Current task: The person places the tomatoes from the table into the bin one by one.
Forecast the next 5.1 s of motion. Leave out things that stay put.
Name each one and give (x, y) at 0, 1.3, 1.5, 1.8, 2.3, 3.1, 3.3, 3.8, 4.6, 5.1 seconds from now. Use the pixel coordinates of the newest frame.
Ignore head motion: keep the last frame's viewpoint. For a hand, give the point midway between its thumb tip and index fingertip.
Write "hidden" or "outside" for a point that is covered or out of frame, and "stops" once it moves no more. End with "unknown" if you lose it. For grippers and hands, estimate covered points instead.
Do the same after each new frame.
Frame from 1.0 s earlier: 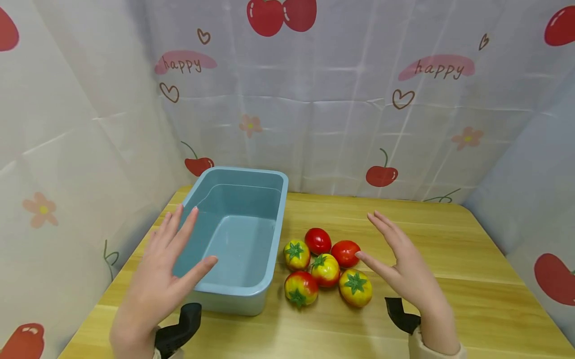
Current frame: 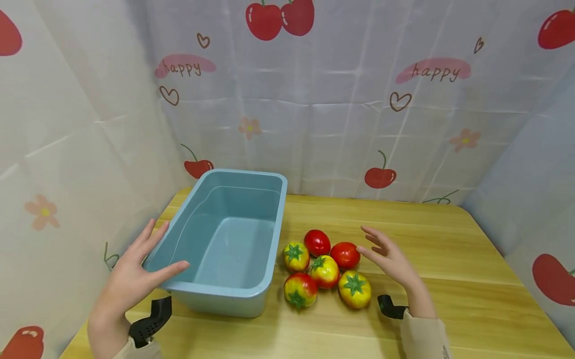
red and yellow tomato: (345, 255) (345, 255) (345, 255) (344, 255) (346, 254) (349, 243) (350, 241) (344, 236) (333, 228) (316, 224)
right hand: (363, 238) (351, 250) (353, 251) (351, 252) (353, 250) (357, 240) (358, 237) (354, 232) (343, 225) (328, 221)

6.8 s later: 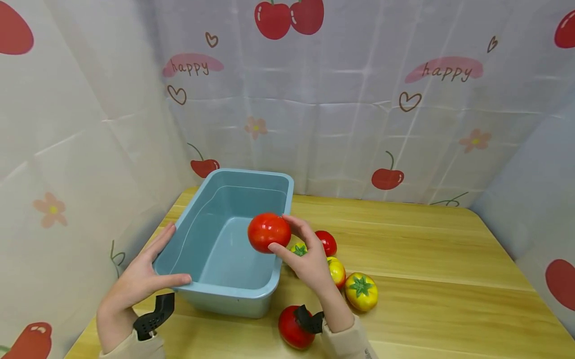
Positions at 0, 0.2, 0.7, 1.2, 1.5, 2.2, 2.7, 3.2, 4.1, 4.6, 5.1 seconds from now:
red and yellow tomato: (269, 232) (265, 236) (250, 283) stops
red and yellow tomato: (296, 327) (296, 327) (296, 327) (296, 327) (296, 327) (296, 327) (296, 327) (296, 327) (296, 327) (295, 324) (293, 315)
right hand: (280, 230) (275, 232) (272, 236) (278, 236) (285, 238) (287, 264) (290, 300) (291, 317) (293, 325) (295, 322) (294, 310)

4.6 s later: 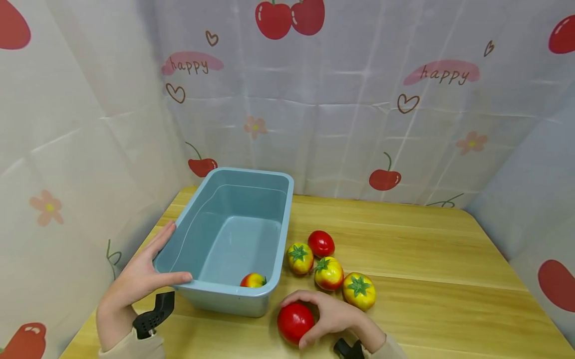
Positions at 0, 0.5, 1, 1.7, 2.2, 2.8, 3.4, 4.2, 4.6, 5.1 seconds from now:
red and yellow tomato: (296, 323) (294, 313) (296, 299) (302, 283) (306, 270) (298, 250) (290, 240) (259, 247) (261, 224) (261, 224)
right hand: (294, 322) (294, 310) (295, 293) (301, 271) (305, 257) (300, 237) (295, 228) (262, 237) (277, 234) (296, 242)

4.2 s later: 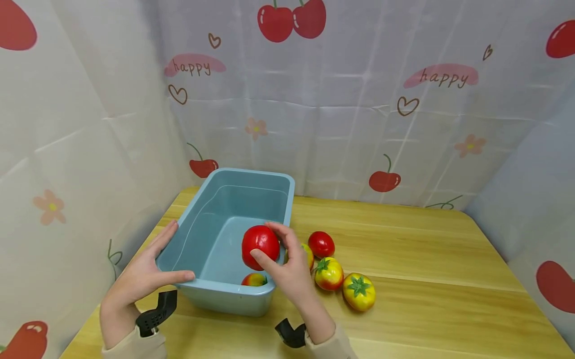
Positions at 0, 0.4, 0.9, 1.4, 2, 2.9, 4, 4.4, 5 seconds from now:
red and yellow tomato: (261, 247) (262, 223) stops
yellow tomato with green top: (358, 292) (358, 292) (358, 292) (358, 292) (358, 292) (358, 285) (353, 262) (350, 256) (329, 246)
right hand: (264, 237) (278, 234) (297, 242) (313, 261) (345, 270) (357, 285) (355, 259) (351, 253) (331, 242)

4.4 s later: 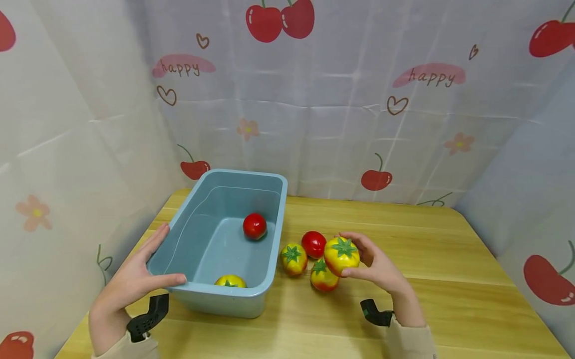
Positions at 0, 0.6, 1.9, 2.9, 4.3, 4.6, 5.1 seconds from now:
yellow tomato with green top: (341, 256) (321, 246) (269, 238) (262, 243) stops
yellow-red tomato with green top: (324, 276) (324, 276) (324, 276) (324, 276) (324, 276) (333, 274) (337, 272)
right hand: (344, 252) (323, 242) (272, 232) (292, 236) (325, 267) stops

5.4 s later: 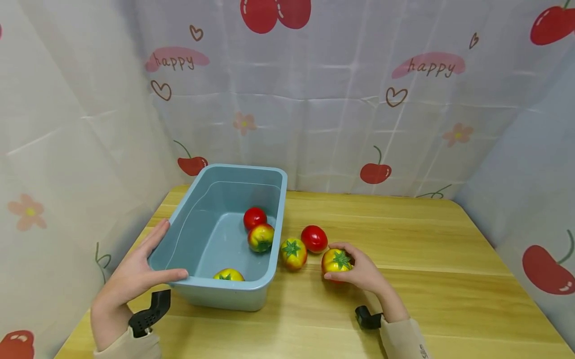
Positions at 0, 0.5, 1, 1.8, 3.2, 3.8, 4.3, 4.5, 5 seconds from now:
yellow-red tomato with green top: (337, 265) (335, 257) (326, 247) (306, 244) (260, 245) (233, 262) stops
right hand: (330, 260) (329, 250) (319, 241) (301, 236) (256, 235) (289, 224) (297, 226) (295, 231) (292, 241)

